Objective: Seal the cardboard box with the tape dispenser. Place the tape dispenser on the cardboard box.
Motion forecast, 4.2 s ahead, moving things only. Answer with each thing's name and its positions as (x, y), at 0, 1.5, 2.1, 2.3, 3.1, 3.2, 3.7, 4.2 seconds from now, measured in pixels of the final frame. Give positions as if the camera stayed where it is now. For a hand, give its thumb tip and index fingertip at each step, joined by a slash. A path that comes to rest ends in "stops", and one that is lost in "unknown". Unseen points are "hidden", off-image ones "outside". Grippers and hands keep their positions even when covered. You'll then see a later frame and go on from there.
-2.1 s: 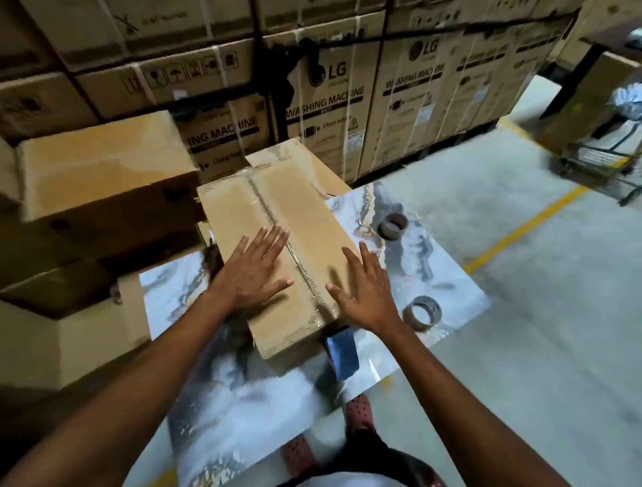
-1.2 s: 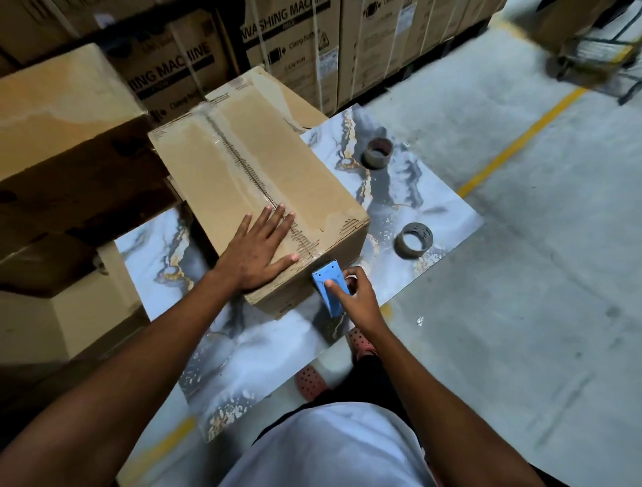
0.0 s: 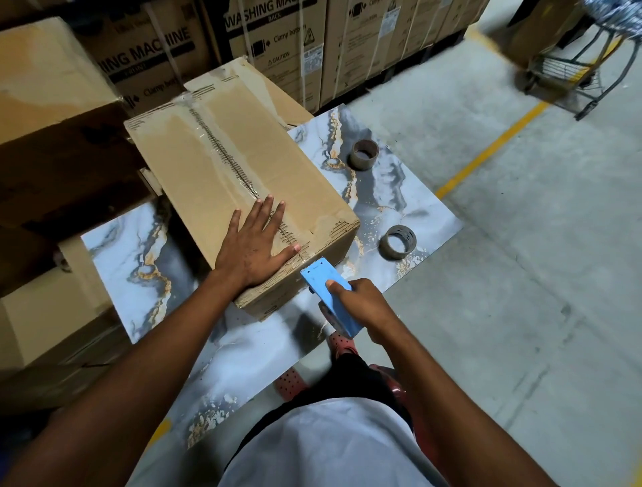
blue tape dispenser with tape roll: (332, 296) (339, 299) (345, 305) (351, 315) (365, 301) (367, 298) (379, 243) (306, 194)
left hand: (296, 242)/(280, 200) (296, 242)/(278, 199) (296, 242)/(278, 199) (298, 242)/(279, 200) (314, 259)/(296, 223) (315, 262)/(297, 222) (299, 243)/(289, 213) (261, 185)/(250, 157)
right hand: (329, 278)/(337, 294) (333, 278)/(344, 291) (338, 284)/(349, 295) (353, 296)/(359, 319) (352, 302)/(363, 299) (355, 303)/(366, 295) (373, 246)/(382, 244) (321, 177)/(295, 204)

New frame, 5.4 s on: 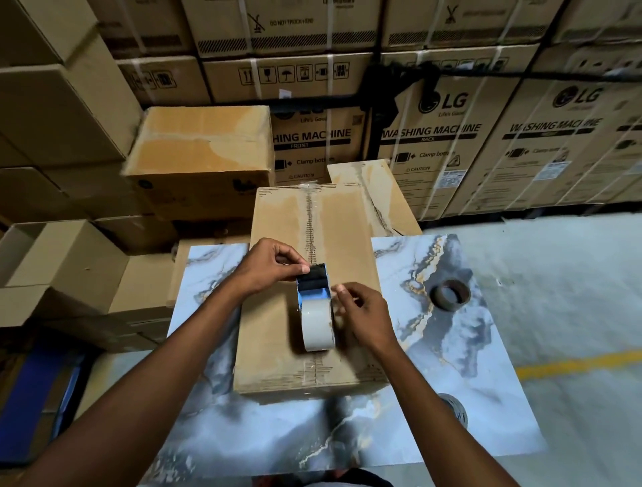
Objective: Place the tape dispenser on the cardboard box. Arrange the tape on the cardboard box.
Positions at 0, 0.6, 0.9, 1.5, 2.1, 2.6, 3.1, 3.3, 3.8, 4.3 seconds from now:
blue tape dispenser with tape roll: (316, 308) (319, 306) (326, 307) (328, 313) (326, 316) (329, 317) (329, 318) (328, 317) (328, 312) (328, 312)
left hand: (306, 270)/(305, 267) (304, 268)/(303, 268) (306, 268)/(304, 270) (318, 273)/(316, 274) (310, 276)/(309, 272) (323, 306)/(320, 298) (324, 321)/(322, 299) (325, 323)/(323, 299) (316, 270)/(312, 273) (312, 268)/(310, 272)
right hand: (340, 287)/(332, 293) (323, 265)/(323, 267) (326, 267)/(327, 269) (335, 274)/(339, 279) (336, 272)/(339, 279) (329, 271)/(330, 278) (329, 270)/(330, 276) (329, 270)/(331, 276) (325, 265)/(332, 272) (328, 262)/(332, 272)

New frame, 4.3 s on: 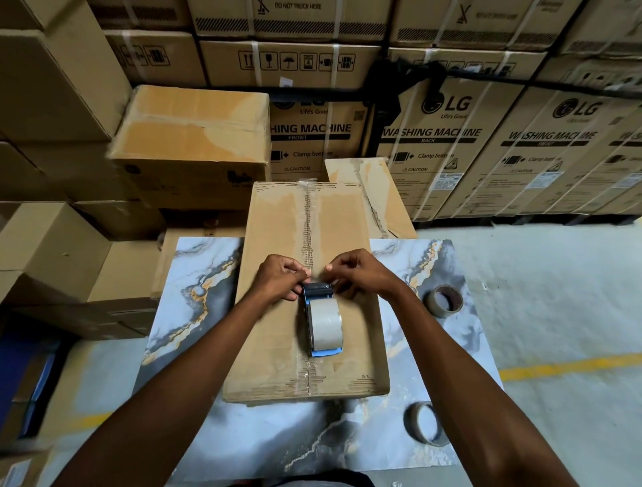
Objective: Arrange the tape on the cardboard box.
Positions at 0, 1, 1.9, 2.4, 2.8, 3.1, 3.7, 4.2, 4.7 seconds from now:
blue tape dispenser with tape roll: (323, 319) (323, 319) (323, 319) (323, 319) (323, 319) (323, 319) (323, 319) (323, 319) (336, 307)
left hand: (308, 272)/(306, 276) (311, 276)/(311, 273) (309, 276)/(314, 275) (313, 268)/(312, 269) (313, 272)/(312, 273) (311, 271)/(309, 273) (313, 273)/(309, 275) (311, 270)/(308, 273) (312, 263)/(311, 256)
right hand: (326, 268)/(329, 277) (333, 276)/(333, 273) (337, 274)/(329, 277) (333, 273)/(327, 275) (330, 274)/(331, 272) (329, 272)/(329, 274) (328, 273)/(329, 274) (341, 271)/(341, 283) (337, 308)/(351, 280)

